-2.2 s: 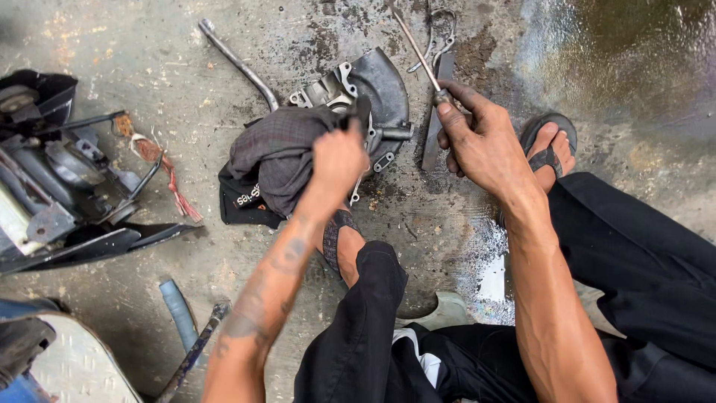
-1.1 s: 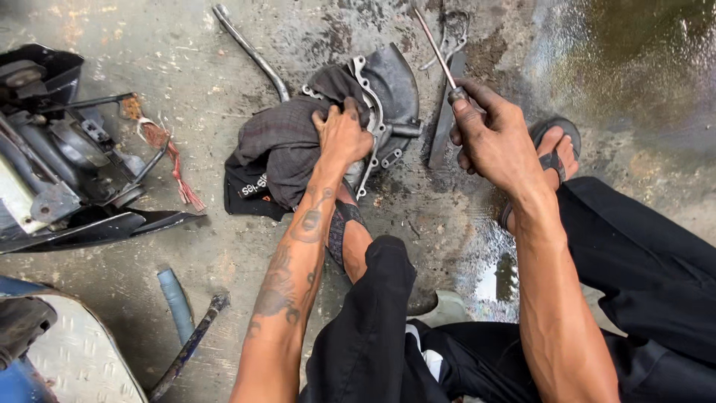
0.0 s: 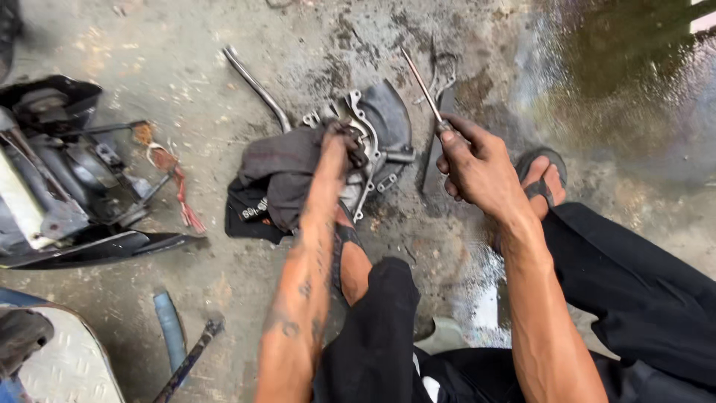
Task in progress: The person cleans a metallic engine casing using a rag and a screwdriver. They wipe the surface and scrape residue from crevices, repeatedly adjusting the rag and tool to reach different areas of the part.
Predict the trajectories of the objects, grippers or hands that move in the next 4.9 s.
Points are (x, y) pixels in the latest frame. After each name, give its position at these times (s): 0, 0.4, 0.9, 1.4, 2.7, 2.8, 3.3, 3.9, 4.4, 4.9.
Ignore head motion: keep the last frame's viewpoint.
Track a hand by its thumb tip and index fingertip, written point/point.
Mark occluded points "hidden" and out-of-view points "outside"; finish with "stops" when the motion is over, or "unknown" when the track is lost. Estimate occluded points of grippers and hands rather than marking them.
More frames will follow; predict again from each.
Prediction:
dark gray rag: (284, 170) (285, 163) (285, 162) (282, 162) (291, 163) (288, 164) (278, 155) (295, 156) (289, 152) (297, 155)
left hand: (352, 143)/(350, 125) (257, 113)/(241, 98) (350, 171)/(353, 142) (357, 151)/(353, 142) (361, 158)/(357, 140) (357, 162)/(352, 136) (326, 128)/(330, 113) (362, 174)/(349, 144) (365, 161)/(359, 153) (368, 154)/(371, 140)

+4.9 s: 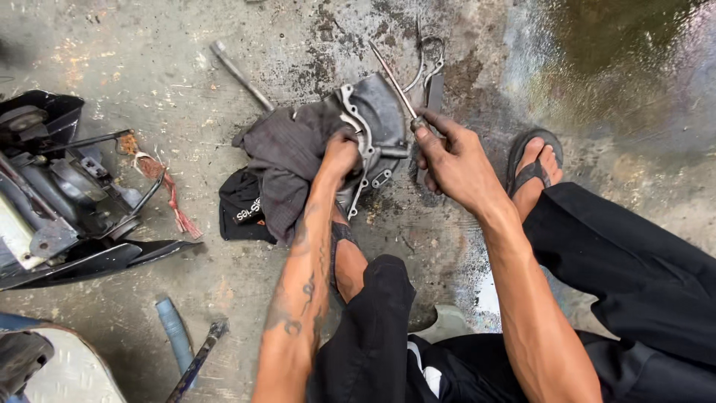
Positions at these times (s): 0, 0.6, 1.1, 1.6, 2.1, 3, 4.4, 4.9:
dark gray rag: (286, 154) (299, 167) (294, 153) (270, 127) (285, 160) (263, 142) (286, 145) (284, 147)
screwdriver: (411, 110) (433, 97) (419, 106) (414, 131) (400, 146) (425, 126) (421, 123) (407, 123)
left hand: (358, 148)/(361, 134) (306, 130)/(317, 122) (374, 159)/(368, 139) (208, 106)/(198, 94) (274, 126)/(268, 110) (330, 127)/(337, 97) (366, 153)/(351, 91) (370, 142)/(342, 88)
right hand: (422, 126)/(413, 111) (442, 117)/(431, 101) (428, 125)/(421, 112) (421, 146)/(419, 135) (411, 154)/(413, 144) (434, 142)/(434, 133) (432, 141)/(429, 128) (419, 138)/(418, 123)

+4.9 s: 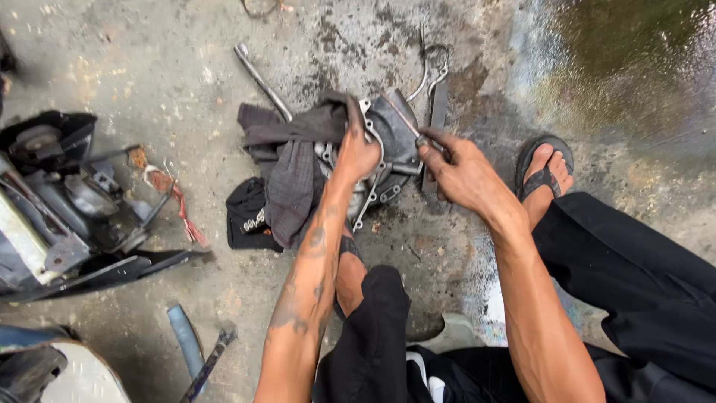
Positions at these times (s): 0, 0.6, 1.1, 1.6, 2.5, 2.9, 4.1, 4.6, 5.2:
dark gray rag: (291, 154) (279, 145) (288, 151) (304, 151) (297, 175) (281, 137) (281, 150) (276, 147) (273, 148)
screwdriver: (414, 131) (423, 129) (429, 125) (426, 124) (438, 127) (426, 127) hidden hidden hidden
metal engine casing: (378, 151) (378, 151) (378, 151) (378, 151) (378, 151) (378, 151) (362, 166) stops
left hand: (377, 148)/(349, 93) (329, 129)/(332, 110) (346, 132)/(343, 127) (319, 94)/(324, 92) (332, 123)/(329, 113) (331, 128)/(346, 112) (340, 151)/(348, 146) stops
right hand: (426, 146)/(425, 130) (433, 146)/(433, 130) (439, 144)/(437, 130) (439, 140)/(435, 126) (448, 144)/(444, 131) (435, 145)/(427, 130) (362, 137)/(379, 133) (356, 122)/(370, 120) (355, 133)/(363, 148)

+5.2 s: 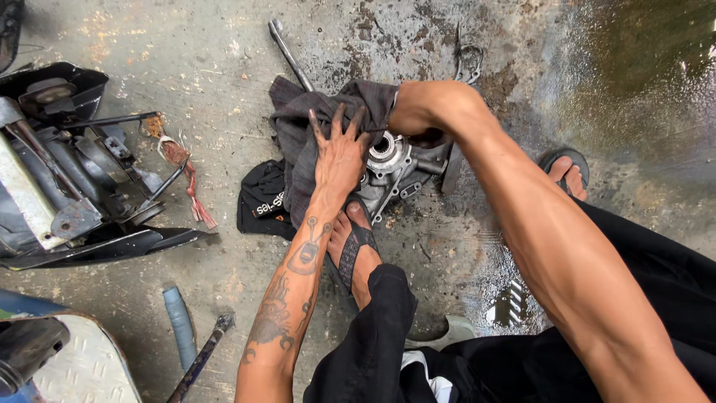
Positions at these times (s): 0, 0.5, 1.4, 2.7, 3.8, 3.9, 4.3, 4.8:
dark gray rag: (300, 132) (303, 128) (301, 116) (331, 142) (317, 128) (315, 128) (306, 124) (300, 129)
screwdriver: hidden (465, 101) (489, 97) (479, 107) (447, 138) (420, 144) (386, 131) (390, 144)
metal engine casing: (389, 157) (399, 145) (399, 145) (399, 145) (399, 145) (399, 145) (405, 135) (398, 139)
left hand: (365, 145)/(371, 138) (369, 109)/(370, 103) (362, 115)/(354, 105) (349, 68)/(355, 70) (373, 146)/(381, 121) (373, 148)/(381, 126) (365, 138)/(370, 112) (363, 125)/(361, 101)
right hand: (401, 123)/(409, 139) (479, 114)/(465, 99) (505, 109)/(491, 97) (491, 116)/(477, 104) (448, 145)/(443, 136) (422, 157)/(416, 144) (390, 163)/(387, 145) (395, 186)/(392, 157)

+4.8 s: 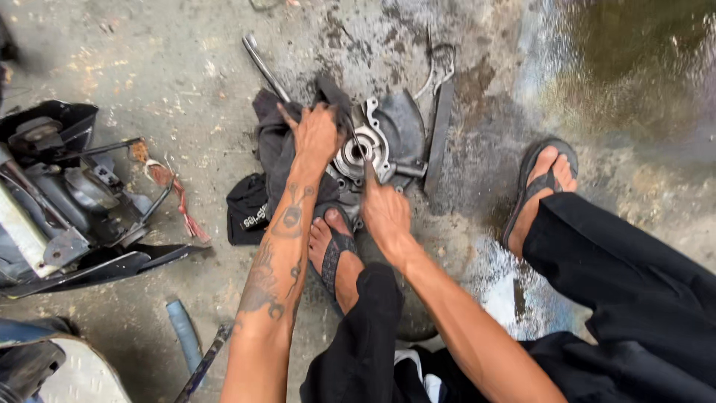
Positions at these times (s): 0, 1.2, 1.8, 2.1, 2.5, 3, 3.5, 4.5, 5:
dark gray rag: (280, 143) (284, 143) (280, 139) (278, 140) (281, 136) (280, 136) (304, 169) (282, 140) (287, 141)
screwdriver: (361, 153) (428, 132) (436, 127) (439, 123) (451, 122) (453, 119) (464, 116) (456, 120) (451, 122)
left hand: (341, 134)/(337, 110) (339, 110)/(337, 111) (338, 127)/(337, 123) (338, 113)/(338, 115) (343, 115)/(343, 122) (346, 124)/(343, 121) (346, 130)/(334, 131) (353, 108)/(348, 105) (368, 120)/(362, 118)
right hand: (369, 195)/(366, 166) (432, 153)/(431, 136) (438, 147)/(438, 129) (442, 147)/(443, 129) (450, 146)/(451, 128) (455, 144)/(455, 124) (463, 140)/(463, 121) (456, 143)/(457, 124) (450, 143)/(452, 124)

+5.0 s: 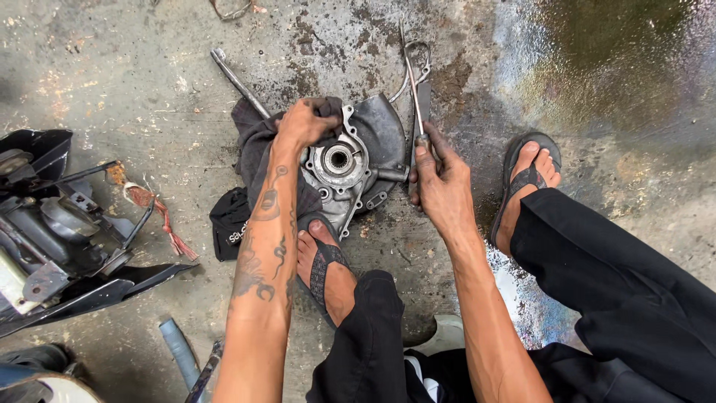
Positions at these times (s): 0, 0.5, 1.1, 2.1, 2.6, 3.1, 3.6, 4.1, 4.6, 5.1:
dark gray rag: (260, 151) (270, 158) (276, 164) (275, 171) (271, 162) (287, 188) (290, 197) stops
screwdriver: (420, 125) (400, 135) (396, 138) (426, 124) (418, 132) (334, 176) (318, 177) (321, 178) (323, 180) (329, 175)
left hand: (341, 123)/(336, 122) (329, 87)/(329, 90) (334, 91)/(329, 95) (258, 129)/(252, 137) (221, 108)/(218, 111) (286, 138)/(292, 116) (306, 137)/(309, 122) stops
right hand: (419, 147)/(421, 127) (401, 158)/(403, 136) (398, 160)/(400, 138) (425, 149)/(427, 127) (416, 158)/(417, 137) (344, 193)/(345, 179) (319, 204)/(328, 183) (323, 200)/(326, 176) (324, 206)/(329, 183) (333, 198)/(337, 176)

